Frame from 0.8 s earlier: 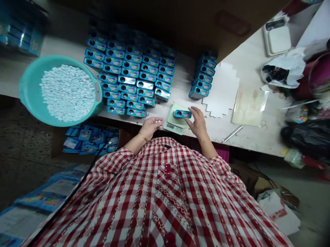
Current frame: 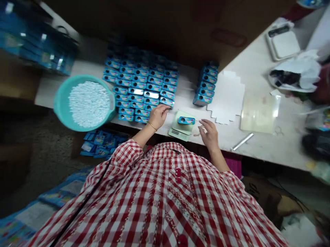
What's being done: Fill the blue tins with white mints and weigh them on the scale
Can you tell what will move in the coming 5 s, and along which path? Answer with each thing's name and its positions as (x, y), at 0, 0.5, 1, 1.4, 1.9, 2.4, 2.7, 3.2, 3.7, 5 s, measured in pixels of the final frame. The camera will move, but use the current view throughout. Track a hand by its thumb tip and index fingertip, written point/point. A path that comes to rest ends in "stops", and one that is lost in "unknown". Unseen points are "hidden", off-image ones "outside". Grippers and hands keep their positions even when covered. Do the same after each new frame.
handful of white mints: hidden hidden (97, 108) (86, 108) (150, 122) (156, 129) (160, 133) (166, 130) (152, 139) (150, 132)
left hand: (167, 112)/(170, 109) (111, 109)/(103, 106) (94, 103)/(94, 104) (79, 104)/(82, 106) (150, 114)/(150, 116) unknown
right hand: (201, 127)/(199, 122) (198, 132)/(197, 129) (194, 137)/(192, 134) (182, 134)/(180, 132) (149, 131)/(147, 126) (152, 138)/(152, 140) (162, 136)/(161, 136) (176, 127)/(174, 124) (156, 142)/(155, 143) (188, 124)/(191, 114)

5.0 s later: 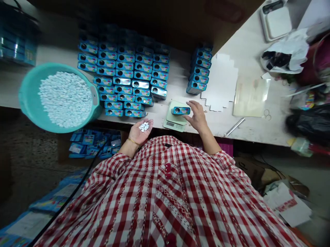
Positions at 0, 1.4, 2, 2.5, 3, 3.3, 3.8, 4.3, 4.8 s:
blue mint tin: (181, 110) (169, 114) (151, 109) stops
blue mint tin: (197, 87) (197, 87) (197, 87) (195, 88) (177, 113) (181, 112) (181, 112) (181, 112) (173, 114)
handful of white mints: (144, 126) (157, 116) (144, 128) (148, 126) (154, 126) (150, 133) (147, 135) (151, 133) (160, 118)
left hand: (143, 122)/(146, 119) (157, 109)/(160, 108) (142, 122)/(145, 120) (147, 121)/(150, 119) (155, 121)/(158, 119) (151, 126)/(154, 126) (149, 129)/(152, 128) (151, 128)/(154, 127) (158, 111)/(163, 110)
right hand: (183, 114)/(186, 103) (174, 118)/(170, 109) (152, 112)/(150, 105) (196, 90)/(194, 91) (172, 120)/(169, 117) (154, 134)/(152, 133) (151, 135)/(149, 135) (178, 126)/(176, 125) (179, 117)/(176, 109)

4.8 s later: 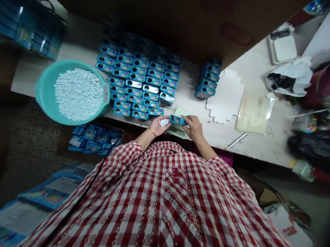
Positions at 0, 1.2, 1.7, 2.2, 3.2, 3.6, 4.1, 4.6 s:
blue mint tin: (178, 121) (176, 118) (181, 118) (181, 120) (185, 119) stops
handful of white mints: (164, 122) hidden (175, 117) (176, 116) (162, 128) (153, 133) (150, 141) (153, 138)
right hand: (183, 124)/(181, 116) (181, 122)/(176, 116) (184, 124)/(181, 114) (185, 125)/(183, 114) (187, 123)/(191, 118) (203, 131)/(203, 125) (154, 141)/(154, 142) (157, 139)/(154, 138)

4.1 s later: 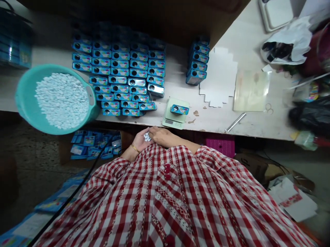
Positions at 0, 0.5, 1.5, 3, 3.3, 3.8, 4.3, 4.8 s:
blue mint tin: (197, 76) (197, 76) (197, 76) (193, 76) (184, 92) (178, 107) stops
handful of white mints: (147, 137) (149, 134) (158, 124) (141, 129) (146, 128) (148, 127) (143, 134) (150, 130)
left hand: (149, 128)/(152, 128) (153, 126)/(154, 125) (158, 117)/(161, 115) (141, 123)/(143, 120) (146, 122)/(150, 118) (148, 122)/(152, 119) (146, 128)/(148, 125) (152, 122)/(155, 119)
right hand: (151, 137)/(150, 137) (152, 134)/(150, 133) (168, 113)/(165, 113) (196, 79)/(194, 77) (189, 94)/(186, 94) (171, 117)/(169, 114) (148, 134)/(147, 134) (156, 128)/(152, 127)

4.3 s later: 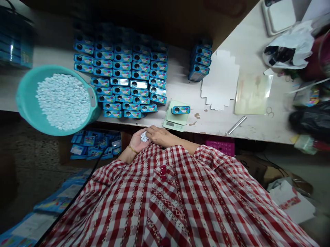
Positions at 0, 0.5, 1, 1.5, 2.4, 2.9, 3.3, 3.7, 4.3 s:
handful of white mints: (144, 137) (151, 132) (161, 119) (150, 135) (153, 129) (151, 135) (146, 141) (147, 138) (155, 130)
left hand: (147, 130)/(149, 127) (153, 125)/(157, 121) (161, 113)/(167, 110) (153, 126)/(155, 125) (155, 125)/(159, 119) (154, 130)/(154, 127) (149, 136)/(151, 131) (151, 134)/(155, 127) (157, 126)/(161, 119)
right hand: (149, 137)/(149, 137) (157, 131)/(153, 130) (180, 111)/(175, 109) (155, 134)/(152, 131) (177, 112)/(173, 112) (156, 132)/(152, 129) (151, 137)/(149, 136) (153, 134)/(150, 134) (180, 110)/(176, 108)

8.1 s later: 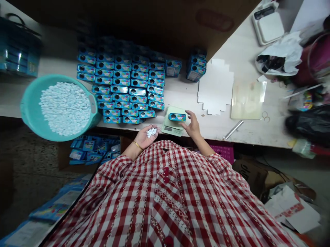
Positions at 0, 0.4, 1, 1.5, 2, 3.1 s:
blue mint tin: (177, 117) (170, 119) (173, 117) (177, 117) (177, 116) (172, 75)
handful of white mints: (152, 132) (158, 122) (159, 121) (149, 126) (144, 142) (141, 136)
left hand: (152, 126)/(155, 126) (157, 115)/(161, 113) (159, 113)/(163, 112) (150, 119)/(154, 119) (147, 135)/(149, 135) (141, 131)/(143, 129)
right hand: (180, 121)/(184, 111) (177, 122)/(173, 113) (177, 121)/(175, 114) (176, 122)/(180, 112) (148, 144)/(148, 145) (178, 78)/(177, 70)

